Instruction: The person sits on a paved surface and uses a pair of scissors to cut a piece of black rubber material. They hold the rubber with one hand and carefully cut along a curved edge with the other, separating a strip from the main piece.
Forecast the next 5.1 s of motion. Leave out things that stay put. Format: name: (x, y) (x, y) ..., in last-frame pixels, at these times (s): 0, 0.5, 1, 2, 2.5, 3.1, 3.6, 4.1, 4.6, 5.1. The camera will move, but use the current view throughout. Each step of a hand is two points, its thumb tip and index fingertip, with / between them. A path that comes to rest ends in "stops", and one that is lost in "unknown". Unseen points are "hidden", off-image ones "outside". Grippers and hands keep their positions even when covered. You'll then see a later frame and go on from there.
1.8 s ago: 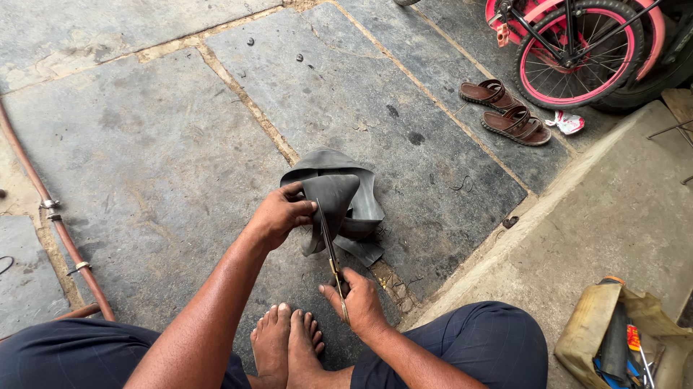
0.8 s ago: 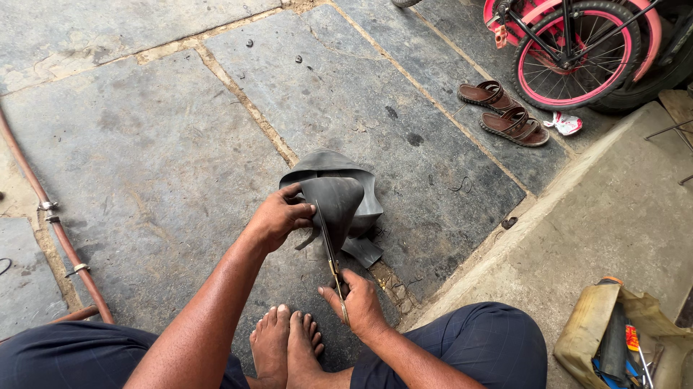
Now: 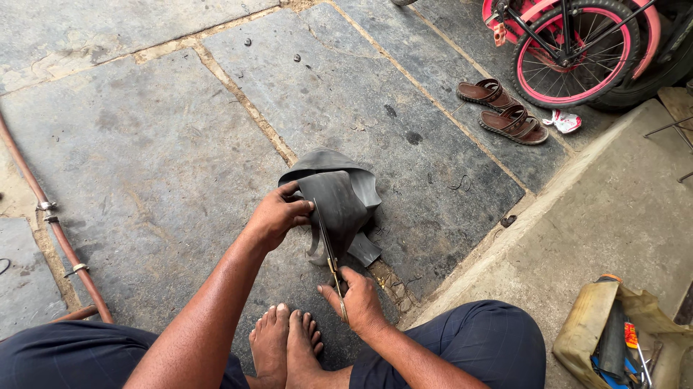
left hand: (311, 204)/(313, 184) (319, 214)/(309, 180) (314, 204)/(314, 181) (315, 208)/(318, 190) (319, 214)/(314, 189) (321, 207)/(315, 172) (320, 214)/(321, 198) (316, 204)/(322, 194) (315, 203)/(317, 194) (323, 216)/(323, 190)

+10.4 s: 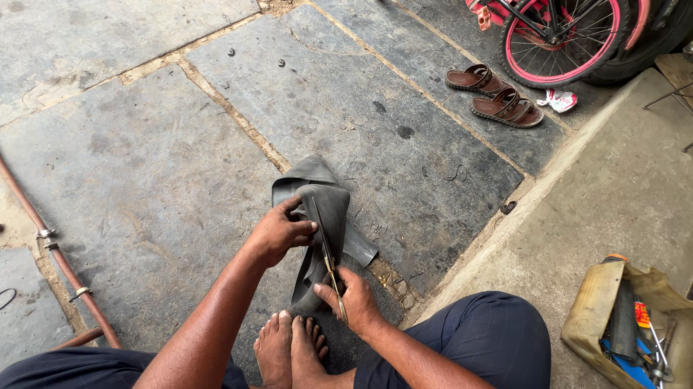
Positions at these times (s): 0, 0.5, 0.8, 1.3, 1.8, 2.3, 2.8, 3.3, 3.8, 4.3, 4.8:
left hand: (314, 225)/(306, 197) (309, 223)/(305, 197) (303, 215)/(295, 194) (307, 223)/(307, 197) (307, 223)/(297, 195) (302, 219)/(296, 195) (306, 222)/(298, 195) (307, 221)/(303, 189) (306, 217)/(298, 188) (310, 218)/(309, 195) (307, 211)/(308, 193)

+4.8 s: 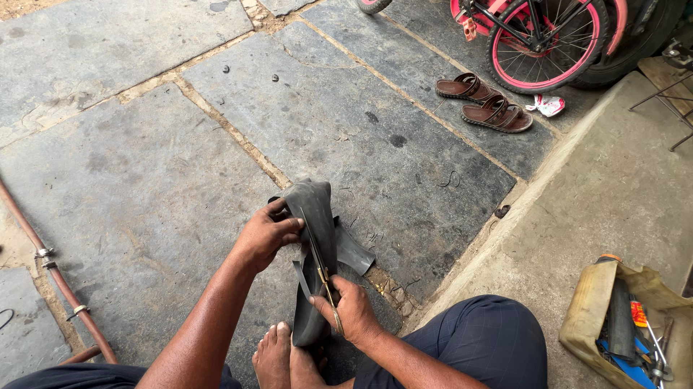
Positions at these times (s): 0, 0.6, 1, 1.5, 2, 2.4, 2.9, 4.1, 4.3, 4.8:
metal scissors with brass handles: (322, 273) (324, 269) (362, 197) (331, 258) (320, 263) (315, 268) (316, 269) (317, 269) (316, 270) (319, 265)
black rubber sheet: (321, 231) (324, 232) (359, 143) (328, 228) (319, 229) (312, 233) (313, 235) (314, 233) stops
left hand: (300, 222)/(301, 204) (304, 223)/(303, 199) (346, 126)/(348, 84) (311, 210)/(309, 189) (298, 221)/(297, 197) (291, 217)/(294, 201) (290, 215)/(293, 199) (295, 223)/(292, 199) (290, 213)/(293, 202) (299, 222)/(290, 195)
right hand: (311, 301)/(323, 297) (311, 295)/(324, 289) (341, 224)/(350, 217) (318, 286)/(329, 274) (308, 292)/(317, 282) (305, 295)/(315, 292) (305, 298)/(316, 293) (307, 297)/(317, 289) stops

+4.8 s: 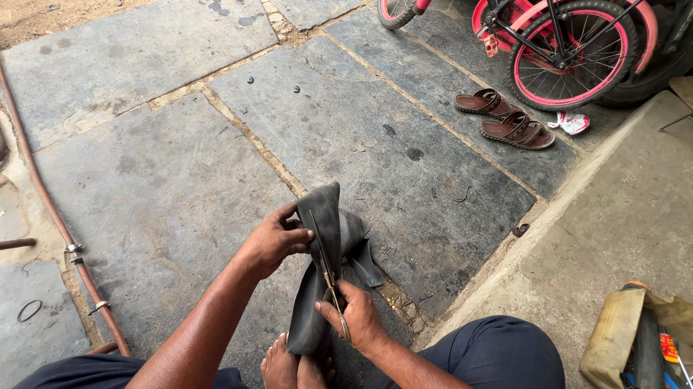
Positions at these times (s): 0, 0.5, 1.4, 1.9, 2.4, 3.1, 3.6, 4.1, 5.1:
left hand: (310, 233)/(303, 206) (302, 222)/(305, 208) (306, 212)/(309, 200) (311, 209)/(311, 184) (310, 211)/(315, 204) (308, 210)/(313, 200) (314, 221)/(313, 198) (312, 220)/(314, 200) (308, 212)/(312, 200)
right hand: (316, 305)/(326, 296) (315, 308)/(325, 302) (316, 300)/(328, 295) (320, 293)/(332, 278) (319, 293)/(330, 280) (320, 297)/(329, 289) (320, 295)/(330, 288) (321, 295)/(332, 289) (321, 298)/(334, 294)

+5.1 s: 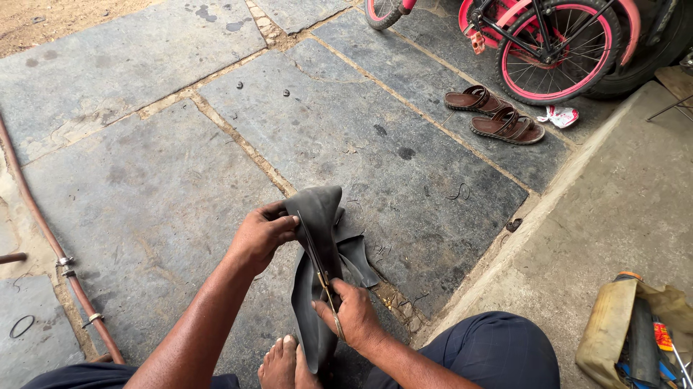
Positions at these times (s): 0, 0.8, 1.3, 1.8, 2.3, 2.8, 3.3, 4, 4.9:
left hand: (298, 219)/(302, 206) (299, 225)/(301, 203) (304, 232)/(301, 204) (304, 231)/(304, 204) (294, 220)/(296, 202) (308, 235)/(308, 207) (302, 226)/(303, 207) (296, 222)/(298, 203) (297, 221)/(299, 205)

